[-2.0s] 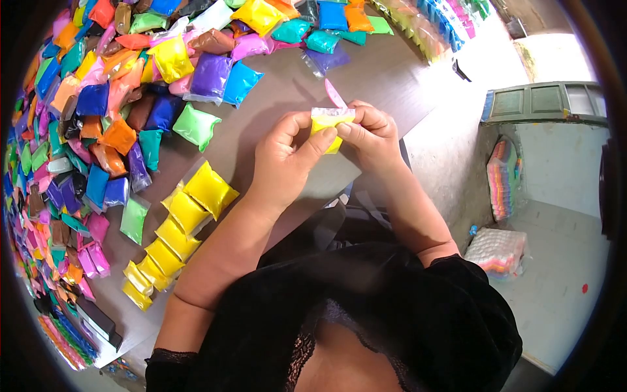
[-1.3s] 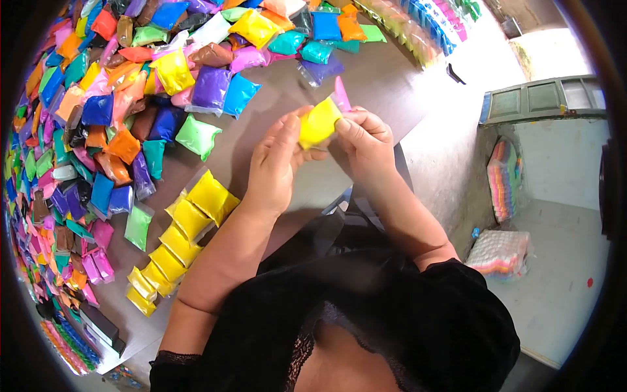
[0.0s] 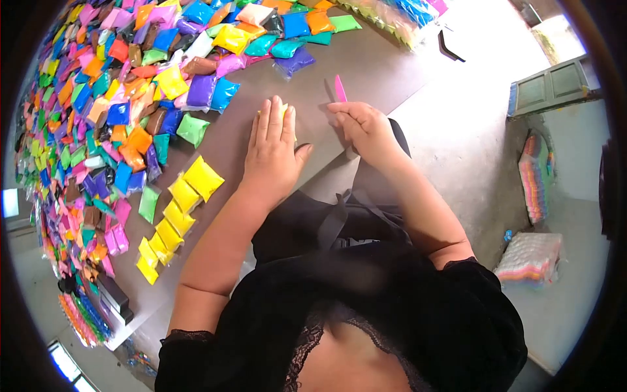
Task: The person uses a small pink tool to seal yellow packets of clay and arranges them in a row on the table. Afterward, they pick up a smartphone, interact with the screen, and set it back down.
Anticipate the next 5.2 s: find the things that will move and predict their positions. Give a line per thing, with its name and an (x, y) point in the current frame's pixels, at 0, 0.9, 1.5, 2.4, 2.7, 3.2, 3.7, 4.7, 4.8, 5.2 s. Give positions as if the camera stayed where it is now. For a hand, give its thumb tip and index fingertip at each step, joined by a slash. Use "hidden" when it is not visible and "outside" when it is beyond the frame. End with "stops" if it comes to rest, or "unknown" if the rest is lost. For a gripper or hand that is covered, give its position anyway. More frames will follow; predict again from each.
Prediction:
yellow clay packet: (285, 120) (286, 118) (295, 127) (308, 142) (299, 143) stops
left hand: (305, 146)/(289, 106) (302, 118)/(292, 89) (307, 130)/(297, 102) (324, 164)/(302, 119) (163, 250)/(146, 236) (167, 256)/(147, 246) (149, 258)/(140, 249) (168, 254)/(152, 255) (170, 255)/(153, 253) (171, 255)/(146, 250)
right hand: (339, 117)/(332, 111) (344, 114)/(333, 103) (342, 112)/(329, 103) (339, 110)/(327, 97) stops

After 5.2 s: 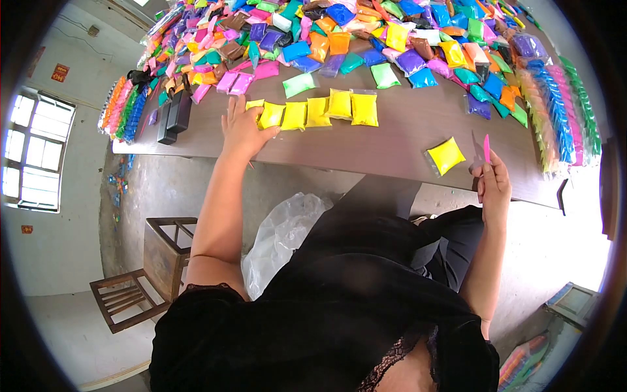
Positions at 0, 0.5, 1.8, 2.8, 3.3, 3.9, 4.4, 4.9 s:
small pink tool: (487, 149) (487, 149) (472, 157) (337, 138) (283, 135) (287, 162) (292, 191) (418, 178)
yellow clay packet: (271, 116) (243, 96) (263, 114) stops
left hand: (274, 133)/(259, 109) (251, 102)/(233, 90) (239, 119)/(234, 106) (238, 128)/(222, 109) (238, 128)/(221, 109) (237, 128)/(221, 109) (229, 124)/(222, 110) (379, 136)/(387, 102)
right hand: (486, 164)/(485, 150) (487, 164)/(485, 150) (472, 170)/(470, 169) (293, 136)/(300, 138) (291, 140)/(295, 136) (294, 141)/(301, 139) (306, 190)/(309, 186) (431, 183)/(438, 180)

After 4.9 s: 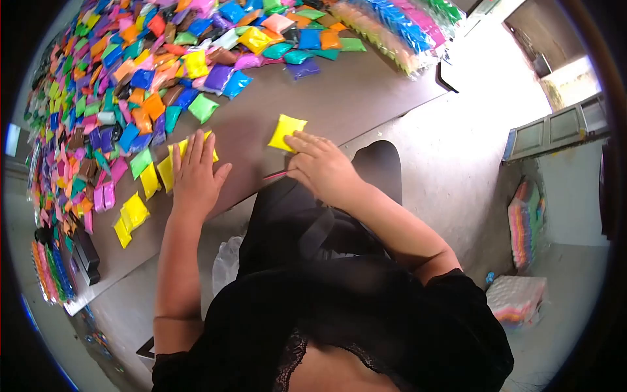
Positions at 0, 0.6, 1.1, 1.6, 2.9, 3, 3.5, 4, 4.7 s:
small pink tool: (277, 175) (444, 117) (446, 114) (448, 111) (286, 106) (277, 116) (282, 115) (278, 111) (309, 98)
left hand: (224, 165)/(210, 133) (293, 155)/(299, 125) (284, 153)/(292, 119) (283, 153)/(289, 120) (275, 152)/(278, 128) (274, 154)/(279, 128) (275, 154)/(280, 129) (274, 153)/(279, 127) (267, 134)/(267, 109)
right hand: (291, 171)/(296, 163) (443, 114)/(446, 119) (413, 122)/(414, 122) (449, 117)/(451, 119) (298, 108)/(299, 105) (291, 117)/(291, 113) (292, 113)/(292, 111) (289, 112)/(289, 109) (313, 105)/(316, 104)

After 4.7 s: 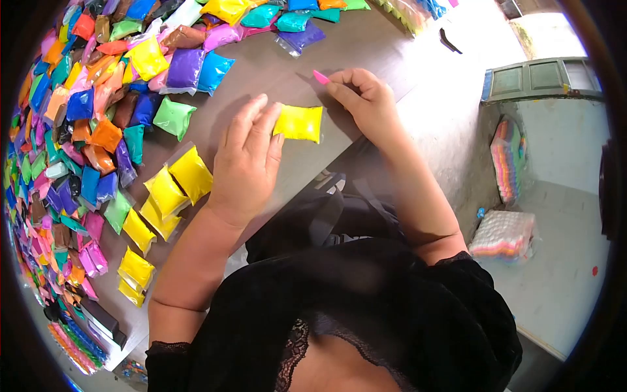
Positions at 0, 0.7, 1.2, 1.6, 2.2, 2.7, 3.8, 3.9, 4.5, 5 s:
small pink tool: (321, 78) (306, 109) (291, 88) (297, 115) (310, 84) (313, 105) (290, 122) (298, 105) (279, 124) (316, 95)
yellow clay packet: (298, 123) (300, 121) (299, 120) (297, 117) (296, 114) (290, 130) stops
left hand: (283, 141)/(277, 108) (294, 163)/(302, 133) (295, 164)/(302, 132) (295, 159)/(300, 131) (293, 161)/(299, 132) (284, 155)/(293, 135) (286, 160)/(294, 139) stops
right hand: (330, 89)/(330, 85) (320, 113)/(318, 110) (309, 91)/(306, 83) (319, 119)/(319, 115) (321, 94)/(321, 91) (328, 115)/(329, 111) (305, 124)/(309, 121) (313, 108)/(317, 105) (297, 121)/(299, 119) (326, 104)/(329, 99)

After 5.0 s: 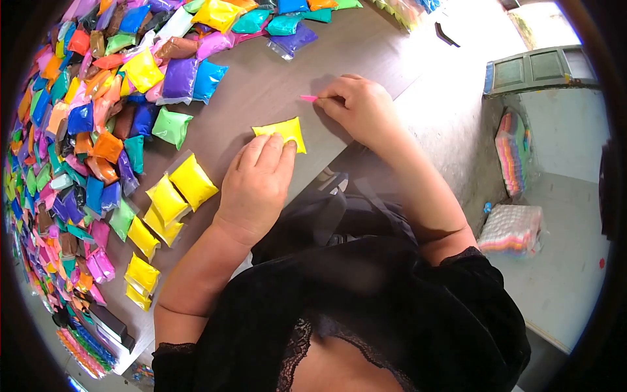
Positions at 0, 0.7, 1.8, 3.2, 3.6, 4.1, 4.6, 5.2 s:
small pink tool: (310, 98) (315, 82) (279, 116) (289, 94) (277, 99) (275, 103) (286, 99) (281, 98)
yellow clay packet: (281, 136) (281, 135) (276, 130) (278, 127) stops
left hand: (283, 167)/(289, 147) (270, 143)/(265, 118) (273, 154)/(279, 140) (290, 166)/(291, 140) (292, 169)/(290, 140) (291, 167)/(290, 140) (272, 160)/(281, 140) (280, 157)/(283, 128)
right hand: (320, 106)/(323, 101) (328, 91)/(330, 86) (295, 121)/(295, 118) (301, 101)/(302, 95) (292, 99)/(293, 94) (293, 100)/(295, 101) (302, 105)/(302, 101) (301, 97)/(300, 94)

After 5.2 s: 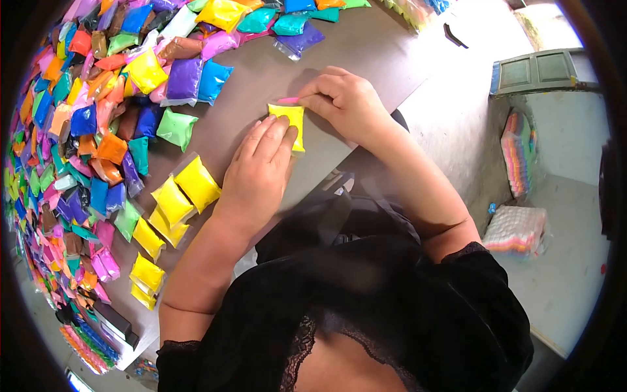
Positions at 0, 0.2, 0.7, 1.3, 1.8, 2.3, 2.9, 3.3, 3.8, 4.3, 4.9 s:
small pink tool: (288, 100) (284, 100) (297, 72) (301, 108) (300, 101) (320, 84) (322, 101) (306, 129) (338, 95) (420, 88) (439, 162)
yellow clay packet: (287, 126) (287, 127) (293, 133) (295, 129) (296, 128) (298, 128) (306, 135) (312, 133) (320, 136) (328, 127) (419, 176)
left hand: (286, 160)/(290, 131) (288, 159)/(292, 132) (293, 168)/(293, 138) (294, 166)/(297, 136) (295, 166)/(299, 137) (291, 164)/(300, 134) (302, 176)/(306, 139) (304, 175)/(314, 151) (311, 180)/(317, 152) (320, 146)/(328, 116) (421, 186)/(415, 171)
right hand: (308, 99)/(307, 96) (296, 95)/(298, 92) (312, 78)/(310, 72) (315, 113)/(316, 109) (315, 102)/(320, 101) (336, 91)/(334, 84) (340, 109)/(335, 101) (323, 137)/(326, 135) (357, 104)/(356, 98) (428, 97)/(425, 85) (433, 171)/(423, 166)

